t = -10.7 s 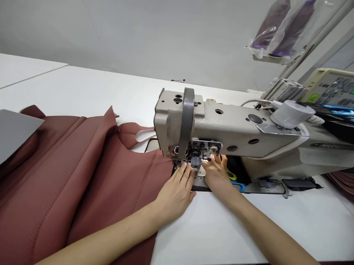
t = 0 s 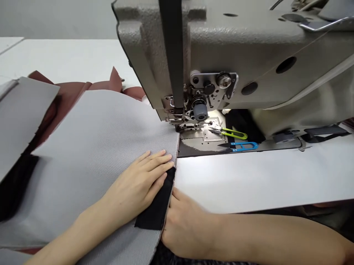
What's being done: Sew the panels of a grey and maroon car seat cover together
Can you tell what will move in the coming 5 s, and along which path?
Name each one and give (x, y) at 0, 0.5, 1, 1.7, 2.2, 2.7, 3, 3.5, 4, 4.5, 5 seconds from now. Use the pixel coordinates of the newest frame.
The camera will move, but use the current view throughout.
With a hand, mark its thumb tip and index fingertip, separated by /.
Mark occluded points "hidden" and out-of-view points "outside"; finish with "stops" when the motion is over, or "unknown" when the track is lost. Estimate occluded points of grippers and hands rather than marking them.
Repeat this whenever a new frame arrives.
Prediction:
grey and maroon car seat cover: (91, 162) (90, 163) (92, 156) (102, 147) (107, 151) (100, 156) (99, 157) (93, 157) (84, 162) (85, 162) (94, 156)
left hand: (165, 176)/(173, 166) (168, 168)/(178, 162) (171, 156)/(179, 149) (174, 144)/(180, 139) (175, 151)/(179, 145) (173, 147)/(178, 144) (173, 148)/(177, 144) (174, 150)/(178, 147) (174, 151)/(178, 148) (174, 148)/(177, 144) (174, 143)/(177, 141)
right hand: (157, 228)/(152, 225) (168, 220)/(162, 218) (169, 200)/(165, 198) (177, 188)/(178, 191) (174, 191)/(176, 191) (173, 188)/(177, 189) (171, 189)/(176, 188) (199, 143)/(197, 147) (205, 122)/(209, 133) (206, 124)/(210, 134) (208, 126)/(204, 130)

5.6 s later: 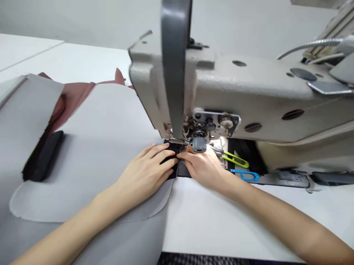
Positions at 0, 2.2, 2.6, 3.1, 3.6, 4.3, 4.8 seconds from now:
grey and maroon car seat cover: (91, 162) (22, 241) (39, 193) (55, 167) (73, 156) (94, 160) (92, 165)
left hand: (172, 166)/(177, 160) outside unknown

